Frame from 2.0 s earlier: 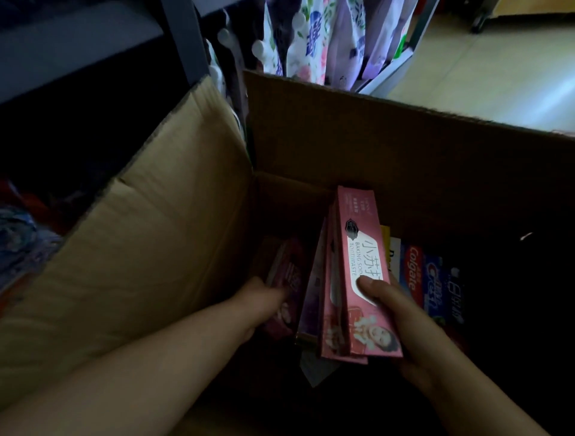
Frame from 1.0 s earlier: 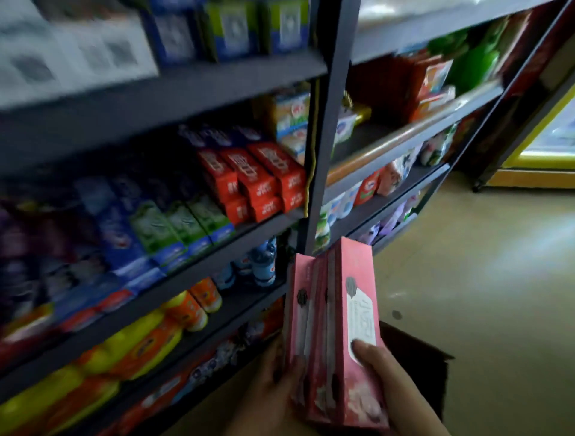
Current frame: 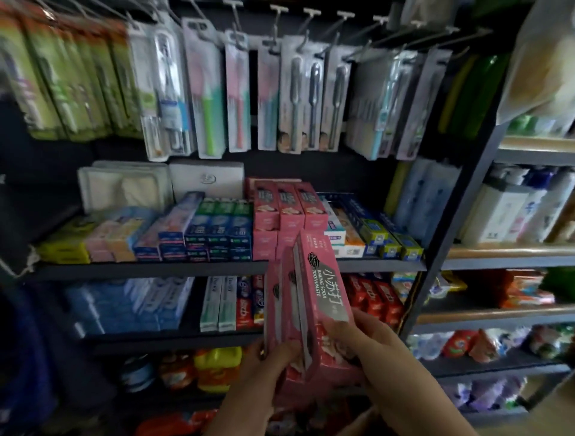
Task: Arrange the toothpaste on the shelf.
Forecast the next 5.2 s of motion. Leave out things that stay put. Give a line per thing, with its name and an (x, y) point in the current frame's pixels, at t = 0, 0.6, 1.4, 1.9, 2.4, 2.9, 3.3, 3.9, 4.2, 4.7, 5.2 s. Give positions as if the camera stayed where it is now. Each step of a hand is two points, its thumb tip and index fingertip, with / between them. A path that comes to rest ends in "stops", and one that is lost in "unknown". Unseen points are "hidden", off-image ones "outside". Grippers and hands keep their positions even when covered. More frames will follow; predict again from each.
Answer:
pink toothpaste box: (323, 301) (301, 169) (303, 180) (291, 154) (291, 154) (291, 154) (291, 154) (300, 173) (300, 172) (304, 178) (305, 181)
pink toothpaste box: (293, 310) (258, 203) (255, 188) (266, 187) (281, 176) (285, 190) stops
pink toothpaste box: (274, 310) (234, 206) (238, 187) (244, 186) (251, 181) (255, 189) (263, 187) stops
left hand: (305, 345)/(299, 334) (250, 208)/(255, 218) (240, 191)/(247, 198) (258, 187)/(263, 195) (256, 186)/(258, 189) (255, 195)/(262, 200) (261, 180)/(267, 191) (272, 215)/(254, 182) (275, 223)/(250, 180) (280, 223)/(258, 186) (276, 212)/(260, 190)
right hand: (317, 319)/(312, 309) (322, 188)/(321, 194) (312, 186)/(316, 193) (297, 166)/(303, 173) (281, 184)/(279, 200) (290, 200)/(287, 212) (294, 208)/(292, 213) (306, 200)/(320, 196) (295, 215)/(326, 184) (297, 217)/(317, 199) (297, 218)/(324, 196)

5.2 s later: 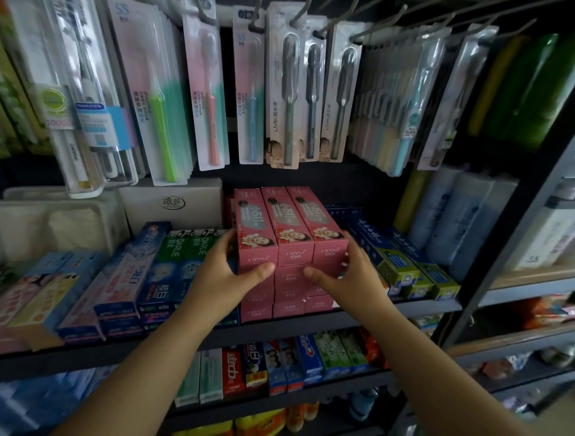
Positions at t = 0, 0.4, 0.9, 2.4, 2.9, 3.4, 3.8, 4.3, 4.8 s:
left hand: (274, 265)/(247, 229) (317, 351)/(315, 345) outside outside outside outside outside outside outside
right hand: (303, 269)/(336, 230) (388, 343)/(395, 328) outside outside outside outside outside outside outside

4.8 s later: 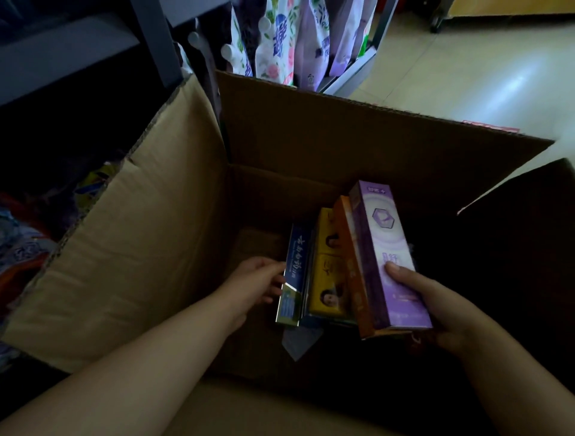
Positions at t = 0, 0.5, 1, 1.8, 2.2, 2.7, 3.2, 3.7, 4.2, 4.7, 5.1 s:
purple toothpaste box: (388, 254) (348, 195) hidden hidden hidden hidden hidden hidden hidden hidden hidden
orange toothpaste box: (352, 267) (300, 193) hidden hidden hidden hidden hidden hidden hidden hidden hidden
left hand: (285, 262)/(286, 264) (343, 199)/(333, 210) unknown
right hand: (391, 285)/(361, 284) (335, 219)/(331, 206) unknown

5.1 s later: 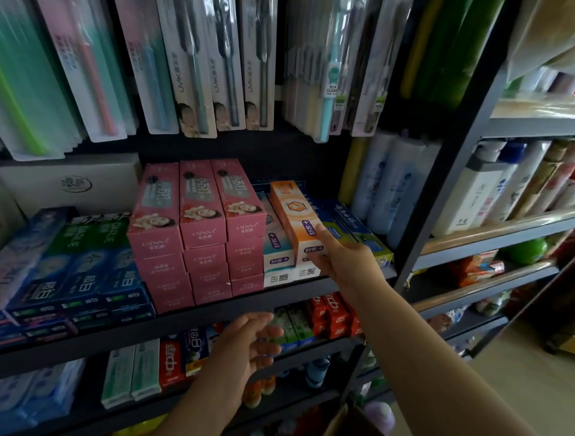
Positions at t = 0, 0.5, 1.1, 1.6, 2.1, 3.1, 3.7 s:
left hand: (265, 319)/(275, 321) (256, 333)/(268, 334) (296, 349)/(305, 352) outside outside outside outside
right hand: (311, 229)/(313, 249) (313, 223)/(322, 230) (377, 277)/(374, 277) outside outside outside outside

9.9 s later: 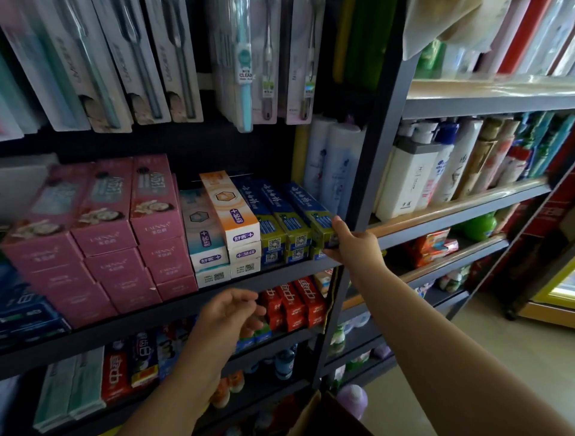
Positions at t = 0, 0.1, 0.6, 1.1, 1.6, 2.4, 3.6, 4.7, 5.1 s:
left hand: (249, 305)/(259, 301) (248, 307)/(258, 305) (248, 315)/(257, 315) (273, 322)/(280, 324) outside outside outside outside outside
right hand: (330, 215)/(327, 242) (329, 214)/(326, 240) (309, 232)/(332, 221) (340, 259)/(346, 248) outside outside outside outside outside

